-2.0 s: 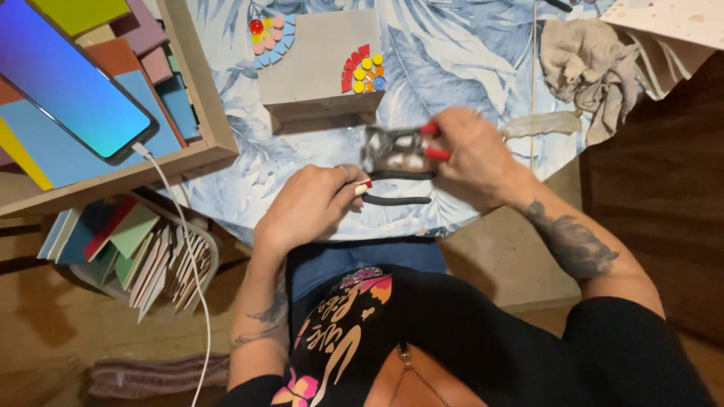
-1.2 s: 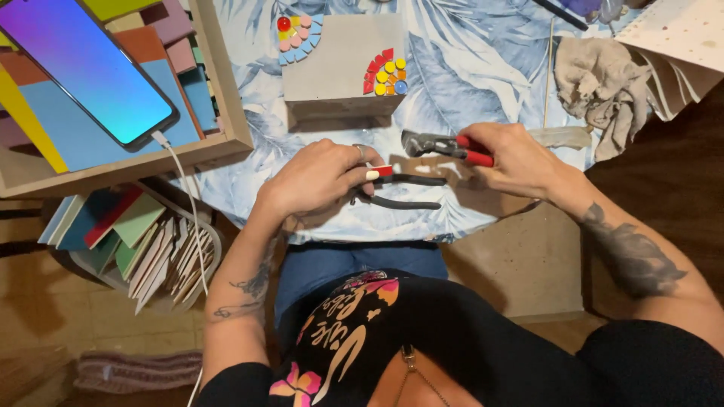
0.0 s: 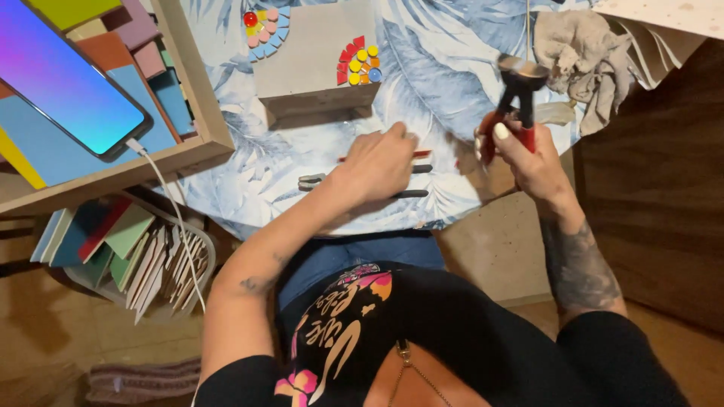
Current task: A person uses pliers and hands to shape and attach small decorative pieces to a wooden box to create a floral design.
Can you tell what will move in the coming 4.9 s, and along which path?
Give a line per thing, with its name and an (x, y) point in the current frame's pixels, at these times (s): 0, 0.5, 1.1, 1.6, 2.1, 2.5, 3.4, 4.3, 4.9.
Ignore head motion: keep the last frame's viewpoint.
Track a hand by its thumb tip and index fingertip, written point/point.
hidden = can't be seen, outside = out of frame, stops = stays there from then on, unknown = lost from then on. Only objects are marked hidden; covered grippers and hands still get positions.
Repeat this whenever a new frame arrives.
red-handled tile nippers: (515, 107) (391, 187) (448, 152) (494, 108) (446, 125) (410, 133) (406, 142) stops
black-handled pliers: (356, 184) (356, 184) (430, 141) (448, 85) stops
red tile strip with beige back: (419, 154) (316, 206) (321, 189) (336, 149) (343, 154) stops
left hand: (408, 163)/(410, 155) (299, 231)/(312, 214) (310, 198)/(317, 191) (321, 157)/(338, 148) (325, 159)/(346, 150) (336, 163)/(351, 157) (335, 166)/(350, 158) (336, 166)/(349, 161) (336, 160)/(344, 156)
right hand: (491, 129)/(475, 128) (401, 201)/(399, 158) (460, 164)/(465, 141) (464, 120)/(457, 122) (447, 151)/(440, 132) (441, 144)/(424, 127) (438, 150)/(418, 132) (440, 154)/(420, 136) (433, 154)/(422, 133)

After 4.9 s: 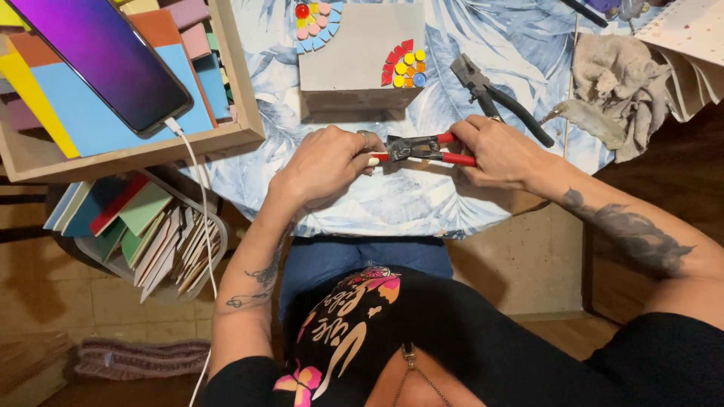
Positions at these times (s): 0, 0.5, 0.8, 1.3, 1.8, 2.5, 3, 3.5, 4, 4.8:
red-handled tile nippers: (436, 148) (431, 148) (445, 137) (450, 138) (448, 142) (445, 143) (442, 143) (437, 151) (535, 146) (569, 139)
red tile strip with beige back: (379, 157) (375, 154) (380, 155) (392, 153) (388, 156) (388, 156) (384, 154) (381, 152) (437, 151) (474, 117)
left hand: (371, 159)/(378, 156) (367, 154)/(375, 153) (368, 161)/(371, 162) (382, 161)/(390, 164) (383, 163)/(393, 159) (382, 165)/(390, 162) (378, 159)/(385, 159) (371, 157)/(382, 152) (430, 161)/(436, 145) (437, 162)/(431, 159)
right hand: (463, 162)/(454, 140) (458, 159)/(457, 137) (474, 157)/(464, 127) (484, 157)/(464, 128) (483, 163)/(460, 132) (479, 163)/(459, 134) (476, 157)/(461, 134) (463, 158)/(466, 138) (523, 162)/(529, 143) (510, 167)/(518, 145)

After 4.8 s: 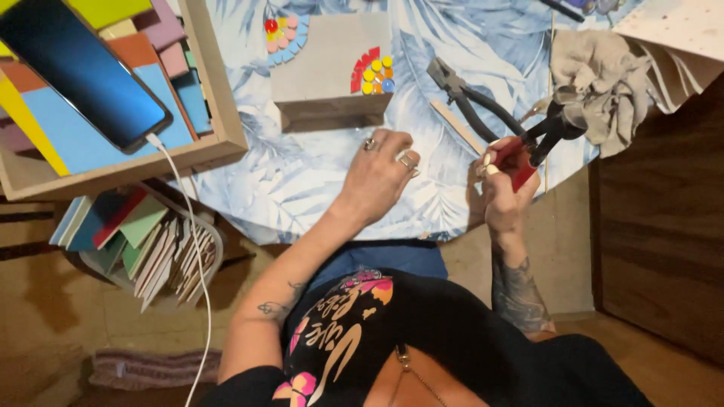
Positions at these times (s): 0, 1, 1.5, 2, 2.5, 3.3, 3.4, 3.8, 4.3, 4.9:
red-handled tile nippers: (541, 139) (448, 159) (442, 160) (440, 161) (439, 163) stops
left hand: (415, 167)/(409, 164) (377, 143)/(381, 138) (384, 145)/(387, 140) (379, 144)/(385, 139) (380, 145)/(383, 159) (380, 147)/(387, 161) (380, 147)/(387, 161) (381, 149)/(389, 164) stops
right hand: (485, 169)/(492, 147) (465, 176)/(452, 150) (462, 183)/(447, 148) (460, 183)/(446, 150) (460, 185)/(443, 154) (462, 187)/(446, 154) (463, 187)/(447, 154) (465, 186)/(446, 155) (466, 187)/(447, 156) (465, 185)/(450, 162)

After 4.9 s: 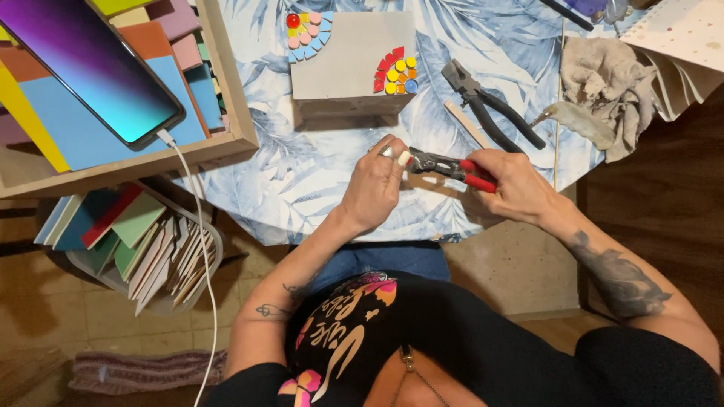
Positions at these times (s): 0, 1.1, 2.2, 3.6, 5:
red-handled tile nippers: (455, 170) (465, 141) (452, 165) (448, 168) (448, 170)
left hand: (402, 154)/(409, 171) (403, 165)/(414, 189) (396, 150)/(398, 171) (391, 155)/(396, 173) (393, 160)/(393, 177)
right hand: (479, 188)/(464, 165) (418, 173)/(432, 160) (474, 185)/(459, 155) (474, 188)/(456, 158) (471, 194)/(455, 163)

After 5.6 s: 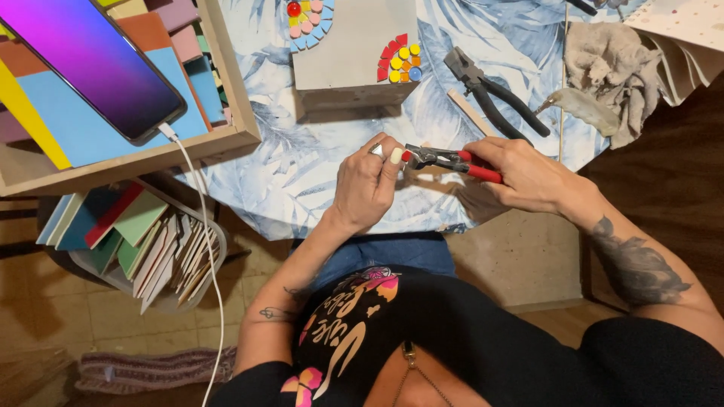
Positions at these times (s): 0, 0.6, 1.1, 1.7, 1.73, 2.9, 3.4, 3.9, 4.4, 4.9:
red-handled tile nippers: (454, 162) (452, 162) (455, 162) (456, 161) (456, 160) (439, 165) (452, 144) (454, 143) (449, 149) (447, 142)
small red tile piece: (406, 156) (406, 156) (409, 158) (409, 158) (409, 157) (405, 144) (427, 133) (422, 74) (416, 13) (414, 12)
left hand: (397, 151)/(401, 168) (398, 152)/(401, 170) (400, 153)/(403, 170) (401, 154)/(403, 171) (400, 154)/(403, 171) (396, 154)/(406, 157) (418, 164)/(428, 141) (421, 151)/(433, 121) (401, 151)/(407, 128) (394, 142)/(403, 117)
right hand: (481, 184)/(461, 154) (478, 188)/(460, 156) (482, 185)/(462, 154) (481, 178)/(462, 156) (481, 179)/(462, 156) (436, 187)/(459, 139) (433, 146)/(444, 119) (451, 28)/(451, 20) (423, 9)/(418, 2) (424, 0)/outside

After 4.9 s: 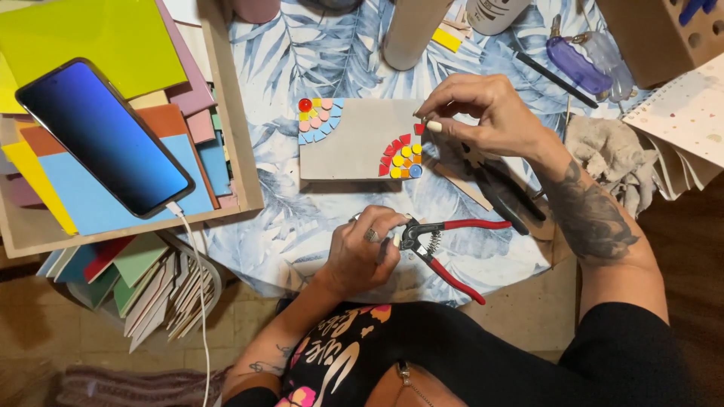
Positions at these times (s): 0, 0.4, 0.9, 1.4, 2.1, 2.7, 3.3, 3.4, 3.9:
small red tile piece: (419, 129) (419, 128) (415, 120) (422, 131) hidden hidden (431, 121) (422, 124) (418, 122)
right hand: (429, 120)/(420, 114) (432, 127)/(415, 121) (432, 123)/(424, 108) (438, 130)/(425, 119) (421, 171)/(429, 155) (459, 117)/(450, 109) (435, 125)/(430, 115) (426, 128)/(423, 117) (430, 118)/(416, 112)

